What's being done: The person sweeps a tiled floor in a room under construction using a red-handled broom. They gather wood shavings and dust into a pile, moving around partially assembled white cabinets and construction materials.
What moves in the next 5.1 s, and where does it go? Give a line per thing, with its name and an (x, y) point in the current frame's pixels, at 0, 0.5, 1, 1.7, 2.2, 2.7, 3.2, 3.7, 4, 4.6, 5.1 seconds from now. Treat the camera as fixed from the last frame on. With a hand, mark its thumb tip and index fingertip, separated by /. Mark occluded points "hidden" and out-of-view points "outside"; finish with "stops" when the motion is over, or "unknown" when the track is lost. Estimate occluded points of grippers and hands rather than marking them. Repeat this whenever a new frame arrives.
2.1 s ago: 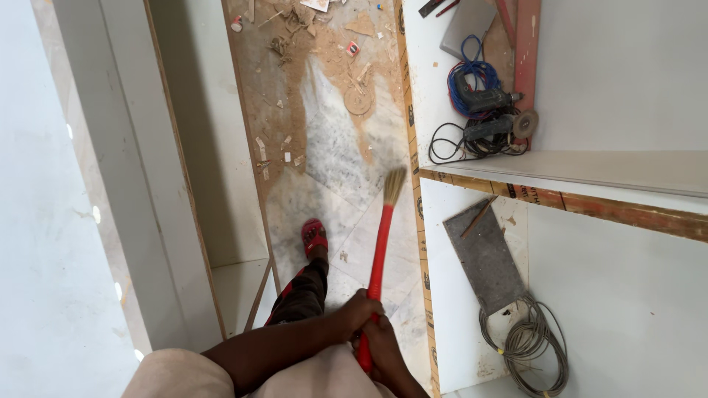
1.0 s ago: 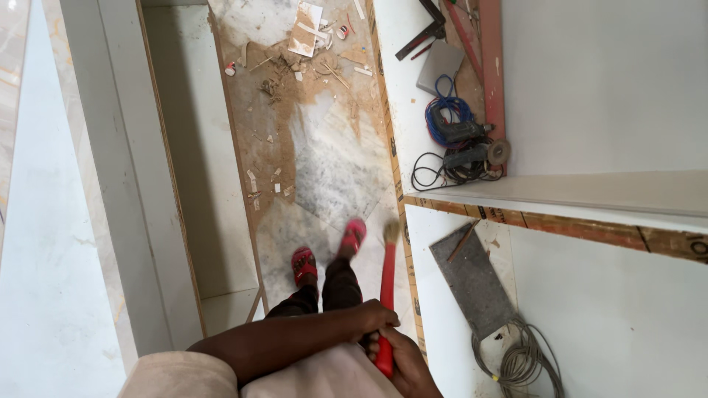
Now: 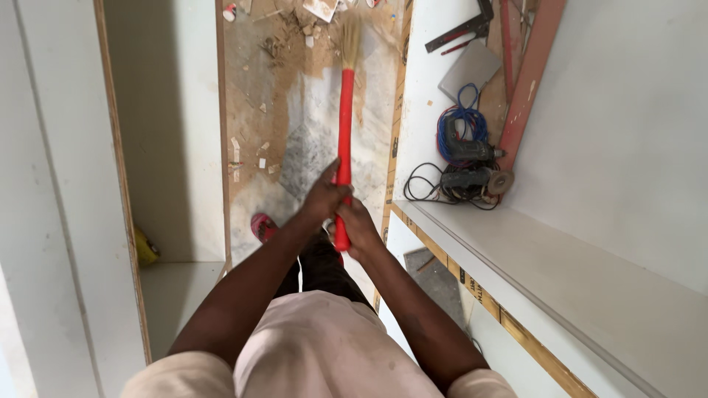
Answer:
red-handled broom: (345, 133) (337, 203) (339, 125) (287, 302) (259, 386) (250, 312) (270, 203) (263, 257) (302, 163) (232, 222) (243, 179)
pile of sawdust and wood shavings: (301, 53) (291, 50) (267, 51) (302, 37) stops
left hand: (350, 189)/(338, 160) (338, 246)/(332, 225) (354, 184)/(341, 161) (373, 312)/(393, 301) (351, 330)/(375, 322) (329, 300)/(340, 297) (343, 256)/(353, 257) (351, 277)/(364, 282) (336, 275)/(348, 272) (290, 229)/(305, 227) (292, 212)/(312, 214)
right hand: (335, 206)/(335, 203) (321, 257)/(319, 259) (339, 204)/(338, 206) (390, 367)/(382, 335) (370, 387)/(339, 359) (324, 298)/(313, 288) (335, 241)/(324, 216) (371, 244)/(358, 233) (389, 218)/(380, 193) (299, 193)/(276, 188) (309, 214)/(299, 193)

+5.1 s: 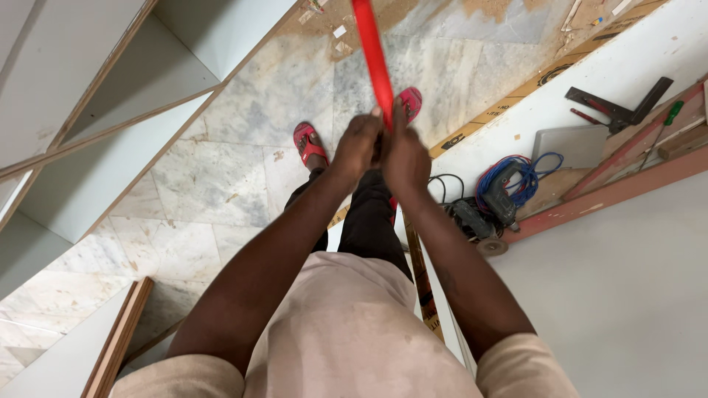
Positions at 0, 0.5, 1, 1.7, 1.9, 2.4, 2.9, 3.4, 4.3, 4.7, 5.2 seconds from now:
red-handled broom: (365, 24) outside outside outside outside outside outside outside outside outside outside
left hand: (377, 110)/(385, 131) (402, 59)/(403, 73) (415, 51)/(414, 64) (487, 67)/(456, 58) outside (465, 44)/(432, 5) outside outside outside (427, 59)/(419, 36) (374, 80)/(351, 37)
right hand: (385, 128)/(396, 99) (425, 34)/outside (428, 66)/(419, 39) (472, 88)/(475, 61) outside/(450, 3) (435, 38)/(438, 23) outside outside outside (372, 67)/(388, 55) (346, 79)/(359, 56)

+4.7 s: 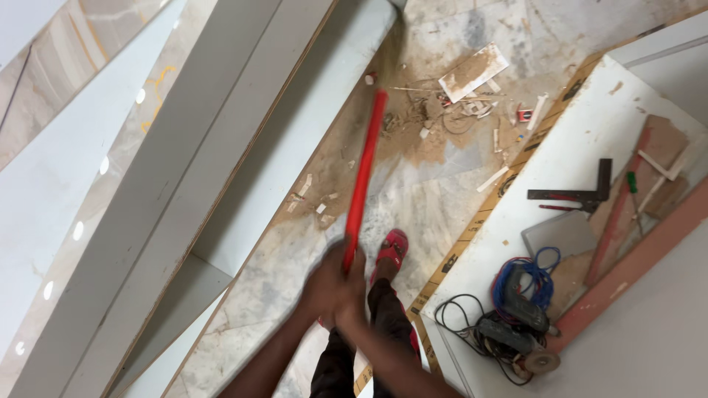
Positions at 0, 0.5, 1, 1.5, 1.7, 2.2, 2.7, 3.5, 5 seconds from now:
red-handled broom: (368, 149) (284, 171) (427, 211) (308, 273) (348, 233) (328, 299) (310, 328) outside (292, 394)
left hand: (360, 267)/(352, 248) (333, 281)/(309, 251) (413, 351)/(398, 304) (387, 373)/(356, 337) (405, 360)/(380, 324) outside outside outside outside
right hand: (334, 262)/(345, 246) (316, 275)/(323, 254) (388, 318)/(383, 310) (365, 367)/(368, 347) (372, 366)/(382, 336) outside outside outside outside

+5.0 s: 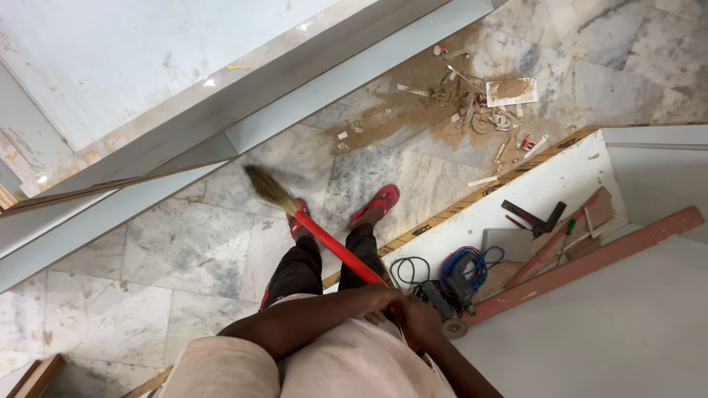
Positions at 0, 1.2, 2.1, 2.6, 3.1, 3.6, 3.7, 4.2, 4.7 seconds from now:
red-handled broom: (323, 238) (361, 235) (522, 179) (400, 202) (487, 166) (458, 117) (481, 104) (537, 88) (554, 143)
pile of sawdust and wood shavings: (437, 111) (437, 111) (526, 103) (533, 92) (533, 64) (532, 51) (532, 51) (537, 50) (588, 43)
left hand: (407, 290)/(400, 301) (437, 282)/(424, 293) (548, 256)/(533, 259) (443, 231)/(435, 239) (496, 241)/(488, 248) (497, 179)/(489, 183) (512, 165)/(500, 168) (545, 163)/(529, 156) (590, 203)/(575, 213)
right hand: (395, 311)/(400, 307) (430, 305)/(431, 297) (554, 276)/(554, 263) (480, 247)/(469, 231) (522, 271)/(529, 249) (523, 178)/(517, 170) (533, 165)/(529, 155) (546, 164)/(551, 159) (640, 219)/(636, 203)

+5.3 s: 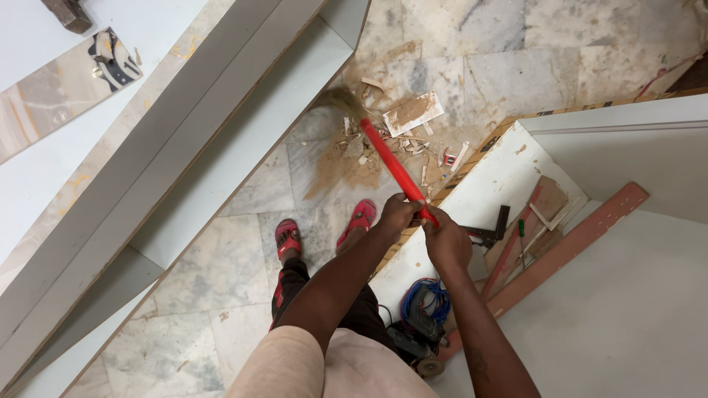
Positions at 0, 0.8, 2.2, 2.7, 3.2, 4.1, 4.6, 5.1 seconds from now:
red-handled broom: (385, 155) (300, 226) (346, 236) (329, 244) (414, 152) (374, 249) (459, 129) (443, 138)
pile of sawdust and wood shavings: (363, 153) (352, 150) (331, 162) (350, 151) (378, 138) (384, 130) (413, 114) (432, 74)
white rectangular laminate offcut: (413, 114) (413, 114) (413, 114) (413, 114) (420, 105) (443, 102) stops
left hand: (421, 202)/(421, 201) (355, 288)/(352, 280) (364, 327)/(376, 344) (391, 297)/(393, 310) (465, 220)/(462, 229) (449, 313)/(446, 319) (506, 197)/(497, 196) (448, 246)/(474, 222)
right hand: (423, 220)/(429, 207) (363, 319)/(367, 298) (354, 368)/(364, 350) (385, 328)/(383, 312) (450, 241)/(456, 237) (453, 335)/(450, 326) (498, 211)/(507, 211) (466, 254)/(466, 241)

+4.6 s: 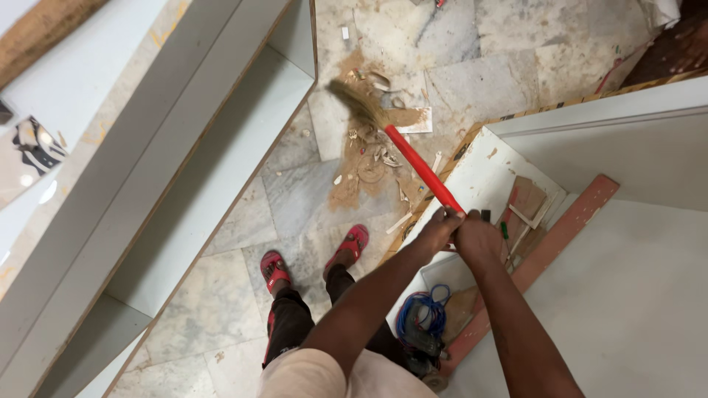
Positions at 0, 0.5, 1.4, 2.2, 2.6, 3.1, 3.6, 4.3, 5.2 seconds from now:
red-handled broom: (409, 155) (389, 169) (303, 191) (327, 158) (309, 335) (318, 361) (335, 304) (321, 356) (324, 388)
pile of sawdust and wood shavings: (367, 144) (373, 108) (371, 72) (381, 41) (372, 78) stops
left hand: (462, 216)/(457, 214) (404, 275)/(426, 249) (290, 238)/(291, 240) (311, 244)/(326, 247) outside (267, 382)/(272, 393) outside outside outside
right hand: (458, 230)/(467, 228) (425, 280)/(427, 266) (268, 235)/(288, 231) (315, 276)/(327, 263) outside outside/(280, 391) outside outside outside

